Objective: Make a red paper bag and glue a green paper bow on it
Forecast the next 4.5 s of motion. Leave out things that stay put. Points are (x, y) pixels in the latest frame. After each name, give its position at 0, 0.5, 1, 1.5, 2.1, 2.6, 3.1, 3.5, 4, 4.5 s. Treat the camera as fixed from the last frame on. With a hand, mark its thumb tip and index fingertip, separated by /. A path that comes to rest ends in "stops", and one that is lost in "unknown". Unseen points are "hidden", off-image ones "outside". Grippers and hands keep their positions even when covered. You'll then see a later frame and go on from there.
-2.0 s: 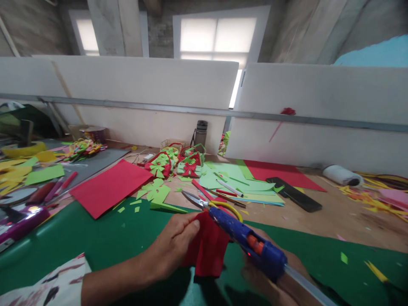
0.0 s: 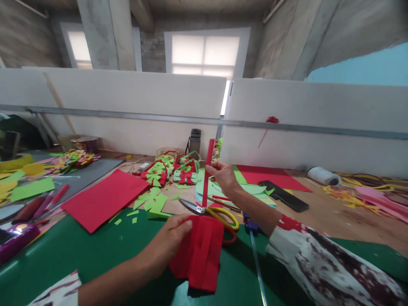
red paper bag: (199, 252) (216, 265) (221, 285) (217, 290) (214, 283) (215, 282) (213, 284) (212, 283) (216, 280) (216, 278)
red paper strip: (208, 173) (218, 185) (239, 188) (240, 191) (230, 189) (228, 187) (231, 183) (232, 182) (240, 182) (237, 187)
left hand: (201, 223)/(208, 222) (211, 235)/(221, 232) (211, 245)/(223, 247) (213, 250)/(224, 254) (213, 244)/(222, 246) (214, 244)/(220, 251) (216, 247)/(217, 260) (213, 247)/(212, 264) (213, 242)/(211, 258) (212, 242)/(207, 260)
right hand: (204, 167)/(204, 166) (215, 175)/(221, 180) (228, 248)/(216, 225) (219, 229)/(219, 227) (212, 218)/(211, 222) (212, 224)/(213, 230) (212, 228)/(214, 235) (211, 229)/(214, 237) (210, 231)/(214, 242) (212, 242)/(207, 244)

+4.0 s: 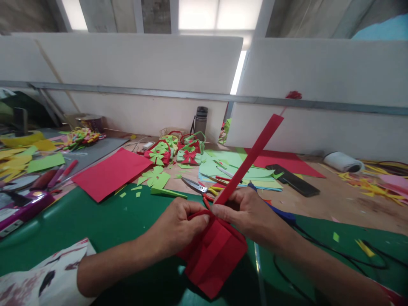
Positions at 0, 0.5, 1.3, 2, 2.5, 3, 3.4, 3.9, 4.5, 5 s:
red paper bag: (213, 252) (214, 251) (211, 251) (210, 254) (212, 255) (213, 251) (214, 244) (219, 251) (217, 253) (216, 252)
red paper strip: (249, 161) (244, 167) (245, 159) (216, 175) (217, 171) (216, 171) (217, 166) (212, 185) (210, 188) (208, 190)
left hand: (213, 219)/(210, 233) (211, 218)/(206, 234) (213, 218)/(209, 231) (213, 217)/(207, 222) (214, 218)/(207, 220) (213, 216)/(208, 218) (210, 216)/(210, 220) (210, 219)/(209, 222) (209, 219)/(210, 223) (208, 216)/(206, 218)
right hand: (211, 209)/(214, 219) (212, 219)/(207, 220) (213, 208)/(209, 218) (211, 216)/(220, 221) (213, 217)/(216, 223) (213, 215)/(216, 221) (208, 200)/(218, 212) (209, 212)/(213, 215) (210, 217)/(218, 220) (205, 217)/(217, 222)

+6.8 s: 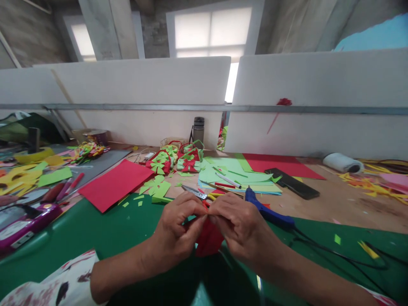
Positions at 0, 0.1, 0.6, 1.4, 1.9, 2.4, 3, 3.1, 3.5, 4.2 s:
red paper bag: (209, 235) (209, 236) (209, 234) (206, 235) (215, 180) (199, 191) (197, 211) (199, 213) (196, 224) (198, 223)
red paper strip: (205, 204) (205, 204) (205, 205) (187, 177) (177, 162) (169, 164) (194, 163) (196, 164) (196, 170) (194, 171)
left hand: (204, 214)/(210, 221) (203, 213)/(210, 220) (202, 213)/(210, 219) (201, 213)/(206, 221) (173, 184)/(174, 190) (194, 187)/(204, 184) (196, 197)/(197, 191) (197, 204)/(201, 197) (190, 217)/(201, 216) (196, 207)/(207, 207)
right hand: (214, 212)/(207, 223) (215, 212)/(207, 222) (214, 213)/(208, 224) (213, 211)/(210, 223) (233, 172)/(237, 176) (216, 191)/(219, 193) (204, 235)/(202, 235) (207, 239)/(203, 238) (210, 257)/(206, 254) (269, 214)/(257, 199)

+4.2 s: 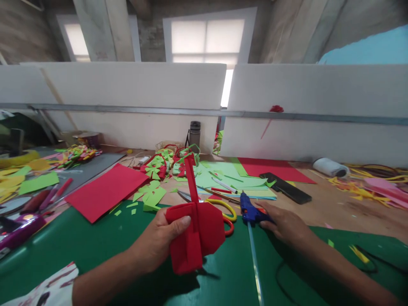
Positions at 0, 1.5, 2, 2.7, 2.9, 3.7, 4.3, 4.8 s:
red paper bag: (195, 234) (178, 216) (195, 232) (198, 238) (199, 239) (202, 247) stops
blue hot glue gun: (254, 213) (251, 226) (256, 236) (263, 256) (266, 261) (257, 258) (258, 257) (253, 256)
red paper strip: (191, 178) (173, 171) (192, 181) (196, 185) (197, 186) (199, 191) stops
left hand: (194, 217)/(204, 216) (168, 187)/(177, 186) (190, 217)/(199, 221) (197, 231)/(206, 233) (198, 233)/(208, 234) (199, 234)/(210, 226) (198, 232)/(207, 227) (199, 234)/(209, 230)
right hand: (265, 220)/(253, 204) (248, 240)/(246, 243) unknown

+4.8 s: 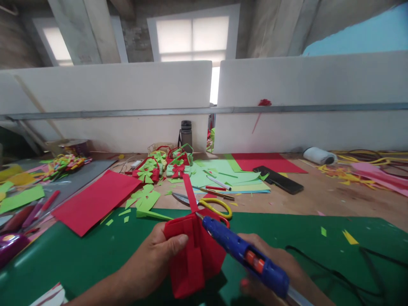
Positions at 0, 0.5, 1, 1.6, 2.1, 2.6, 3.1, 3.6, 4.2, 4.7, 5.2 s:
red paper bag: (194, 252) (194, 251) (193, 245) (194, 250) (201, 274) (206, 283) (199, 293) (193, 293) (193, 296) (194, 293) (196, 292)
blue hot glue gun: (245, 255) (250, 256) (253, 247) (250, 203) (266, 225) stops
red paper strip: (190, 193) (190, 193) (187, 190) (190, 193) (206, 207) (211, 214) (210, 227) (213, 235) (211, 240) stops
left hand: (190, 237)/(202, 231) (191, 235)/(201, 230) (189, 229)/(200, 224) (192, 229)/(204, 221) (198, 254)/(211, 248) (206, 264)/(222, 268) (198, 249)/(210, 252) (191, 236)/(192, 244) (192, 237)/(191, 243) (193, 237)/(193, 245) (194, 237)/(195, 246)
right hand: (239, 275)/(232, 243) (240, 276)/(233, 244) (244, 252)/(234, 229) (267, 207)/(252, 192) (225, 195)/(219, 205) (207, 200)/(201, 204) (219, 216)/(206, 215) (226, 241)/(216, 237) (227, 250)/(215, 245) stops

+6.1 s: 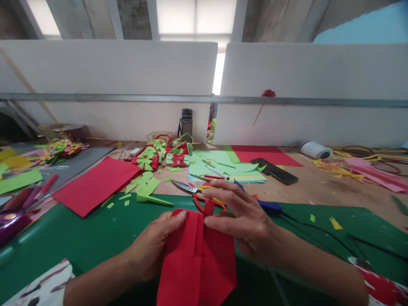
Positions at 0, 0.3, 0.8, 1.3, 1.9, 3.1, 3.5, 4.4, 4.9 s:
red paper bag: (198, 258) (196, 250) (198, 240) (194, 237) (194, 226) (209, 222) (214, 214) (215, 209) (216, 206)
red paper strip: (209, 207) (208, 208) (209, 205) (203, 204) (199, 199) (208, 190) (218, 182) (216, 179) (217, 179)
left hand: (190, 212)/(192, 218) (191, 215)/(205, 211) (204, 232)/(210, 218) (200, 217)/(207, 215) (200, 217)/(206, 220) (209, 205)/(216, 210) (217, 192)/(222, 199) (216, 191)/(219, 198) (216, 192)/(218, 198)
right hand: (222, 220)/(206, 222) (214, 207)/(213, 206) (210, 215)/(202, 218) (206, 213)/(210, 208) (207, 211)/(201, 215) (220, 199)/(212, 210) (225, 188)/(220, 198) stops

